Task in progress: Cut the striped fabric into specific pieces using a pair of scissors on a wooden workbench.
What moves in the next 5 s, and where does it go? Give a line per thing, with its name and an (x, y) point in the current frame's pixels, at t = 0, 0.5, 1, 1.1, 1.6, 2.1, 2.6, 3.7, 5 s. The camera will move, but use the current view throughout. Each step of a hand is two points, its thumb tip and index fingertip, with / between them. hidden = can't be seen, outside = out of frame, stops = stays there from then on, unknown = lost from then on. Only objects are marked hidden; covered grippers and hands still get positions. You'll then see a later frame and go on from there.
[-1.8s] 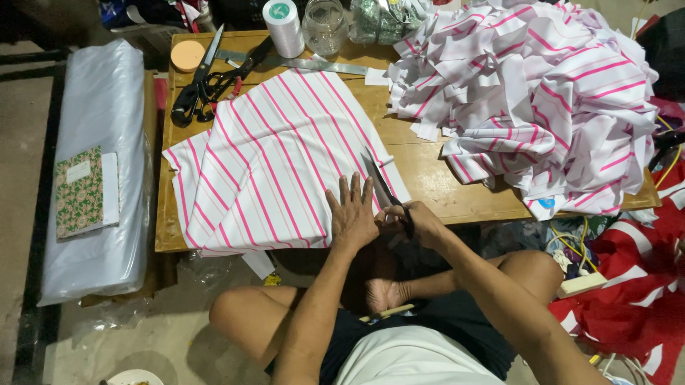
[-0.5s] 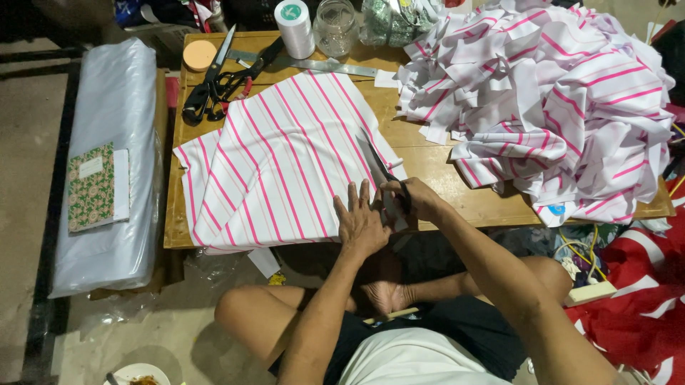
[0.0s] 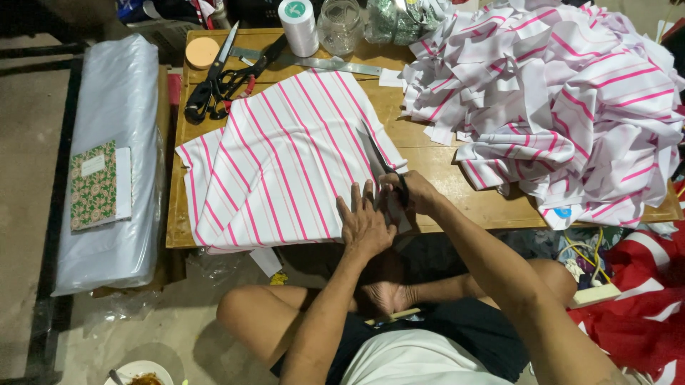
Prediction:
black-handled scissors: (389, 168) (388, 166) (383, 156) (381, 151) (379, 148) (383, 165) (390, 171) (377, 154) (366, 133)
left hand: (391, 229)/(384, 191) (397, 227)/(382, 211) (401, 224)/(385, 202) (400, 224)/(385, 202) (400, 223)/(385, 197) (401, 232)/(393, 210) (358, 181)/(337, 154) stops
right hand: (380, 178)/(388, 189) (379, 172)/(389, 183) (374, 160)/(385, 172) (372, 158)/(385, 170) (372, 155)/(382, 164) (379, 176)/(387, 185) (386, 183)/(395, 192) (369, 163)/(381, 173) (355, 143)/(368, 154)

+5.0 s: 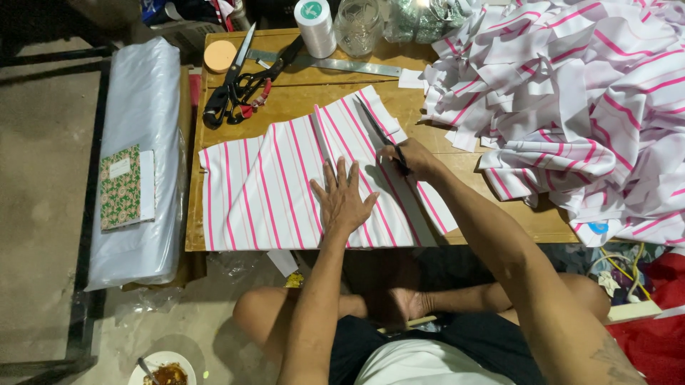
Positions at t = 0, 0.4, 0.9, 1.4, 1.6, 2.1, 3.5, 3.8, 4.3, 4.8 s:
black-handled scissors: (386, 140) (384, 133) (382, 131) (438, 150) (467, 170) (480, 172) (467, 173) stops
pink-striped white fabric panel: (310, 180) (310, 178) (310, 178) (315, 184) (305, 185) (308, 199) (309, 199) (317, 200) (310, 189) (305, 193)
narrow striped fabric strip: hidden hidden (407, 161) (407, 161) (407, 161) (407, 171) (663, 92) stops
left hand: (378, 195)/(355, 164) (378, 194)/(355, 164) (378, 194)/(355, 165) (367, 179)/(344, 151) (351, 164)/(326, 140) (439, 206)/(421, 159) (375, 222)/(354, 189) (383, 218)/(361, 185) (330, 175)/(309, 150) (375, 199)/(354, 169)
right hand: (375, 151)/(388, 162) (376, 145)/(385, 155) (374, 141)/(386, 150) (443, 181)/(447, 180) (462, 200)/(479, 198) (466, 201)/(485, 207) (471, 209)/(480, 204) (470, 209)/(481, 205) (473, 212)/(480, 208) (472, 205)/(479, 200)

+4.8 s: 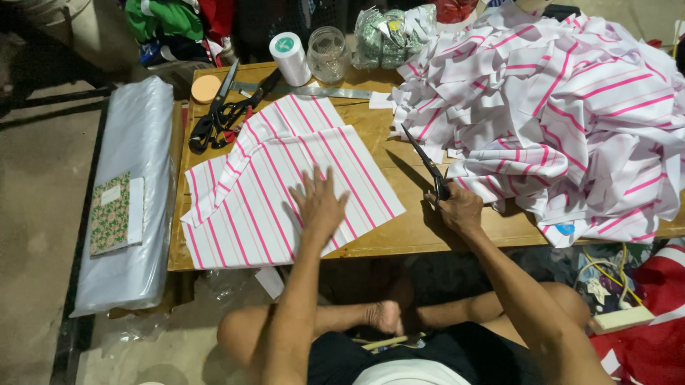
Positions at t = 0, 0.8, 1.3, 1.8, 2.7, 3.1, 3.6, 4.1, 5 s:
black-handled scissors: (431, 168) (435, 280) (422, 254) (419, 253) (420, 254) (413, 245) (413, 246) (408, 237) (396, 216)
left hand: (349, 195)/(330, 170) (374, 209)/(354, 183) (376, 211)/(356, 187) (375, 210)/(357, 187) (378, 212)/(359, 189) (378, 211)/(359, 190) (380, 214)/(359, 191) (380, 215)/(360, 191) (385, 221)/(362, 195)
right hand: (439, 199)/(445, 195) (428, 290)/(445, 307) (417, 270)/(430, 283) (412, 265)/(423, 278) (413, 267)/(427, 281) (401, 257)/(415, 269) (401, 260)/(414, 271) (399, 250)/(411, 263) (387, 224)/(396, 237)

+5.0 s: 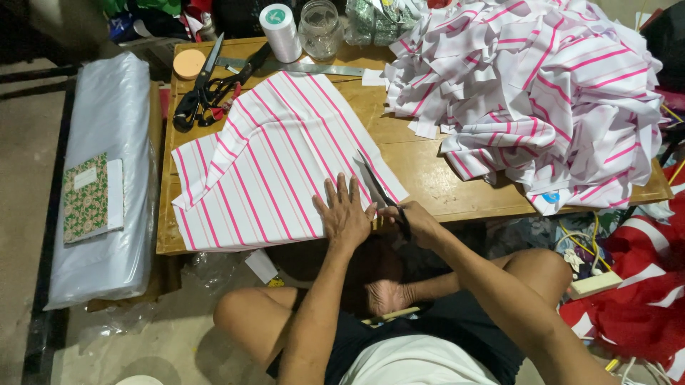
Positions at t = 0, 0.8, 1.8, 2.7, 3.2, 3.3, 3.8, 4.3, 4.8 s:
black-handled scissors: (387, 200) (382, 193) (371, 175) (364, 158) (359, 149) (358, 147) (355, 143) (382, 177) (388, 179)
pink-striped white fabric panel: (280, 169) (280, 169) (280, 169) (280, 169) (280, 169) (280, 169) (280, 169) (288, 173) (293, 178)
left hand: (377, 204)/(353, 179) (374, 212)/(354, 181) (369, 223)/(355, 183) (374, 214)/(355, 190) (376, 212)/(356, 189) (377, 211)/(356, 189) (377, 211)/(355, 187) (392, 226)/(382, 207) (362, 171)/(341, 144)
right hand: (379, 208)/(387, 220) (373, 201)/(382, 213) (360, 184)/(374, 196) (355, 169)/(366, 179) (354, 160)/(363, 168) (352, 155)/(364, 165) (349, 154)/(360, 160) (379, 192)/(390, 202) (379, 190)/(392, 203)

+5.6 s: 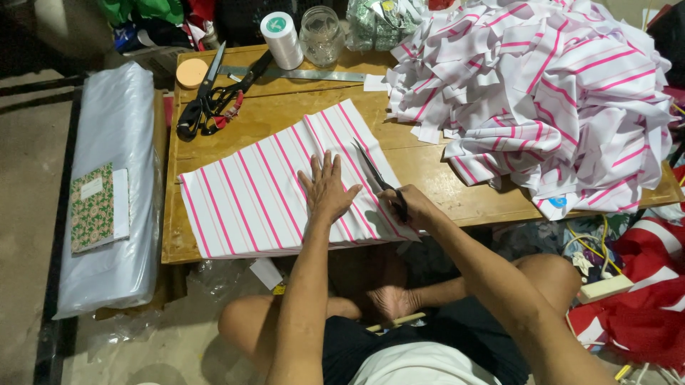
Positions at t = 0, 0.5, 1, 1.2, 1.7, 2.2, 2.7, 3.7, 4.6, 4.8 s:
black-handled scissors: (384, 185) (380, 178) (376, 172) (376, 172) (373, 166) (370, 161) (369, 161) (360, 146) (348, 188) (353, 200)
left hand: (361, 187)/(338, 157) (361, 188)/(337, 157) (361, 189)/(337, 158) (362, 189)/(337, 158) (361, 190)/(338, 159) (360, 191)/(338, 159) (346, 162)/(325, 136) (346, 164)/(325, 138) (322, 143)/(310, 127) (372, 158)/(361, 133)
right hand: (378, 196)/(387, 208) (371, 188)/(384, 200) (373, 198)/(373, 195) (369, 184)/(380, 194) (367, 178)/(378, 187) (362, 173)/(374, 181) (358, 171)/(374, 184) (348, 156)/(365, 169) (364, 221)/(366, 212) (363, 216)/(366, 209)

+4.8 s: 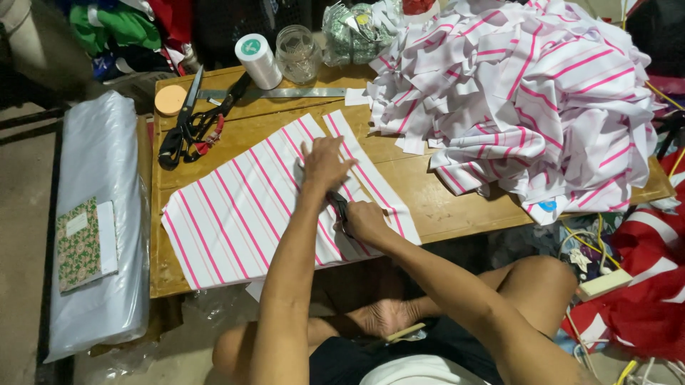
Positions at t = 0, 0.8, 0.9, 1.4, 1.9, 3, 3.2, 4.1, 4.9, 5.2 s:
black-handled scissors: (338, 205) (349, 202) (334, 199) (335, 175) (384, 171) (415, 255) (426, 281) (410, 252) (403, 245) (401, 245)
pink-striped white fabric panel: (265, 209) (265, 209) (265, 209) (274, 199) (272, 200) (269, 195) stops
left hand: (355, 163)/(343, 138) (439, 75)/(445, 57) (377, 102)/(384, 90) (301, 183)/(279, 165) (282, 160)/(259, 143) (353, 215)/(327, 191) (354, 213)/(328, 190) (359, 216)/(333, 192) stops
right hand: (350, 221)/(352, 214) (345, 219)/(350, 221) (346, 215)/(351, 212) (351, 203)/(355, 195) (383, 203)/(396, 204) (420, 280)/(438, 284) (425, 291)/(443, 307) (403, 270)/(417, 281) (395, 261)/(410, 271) (395, 262)/(410, 272)

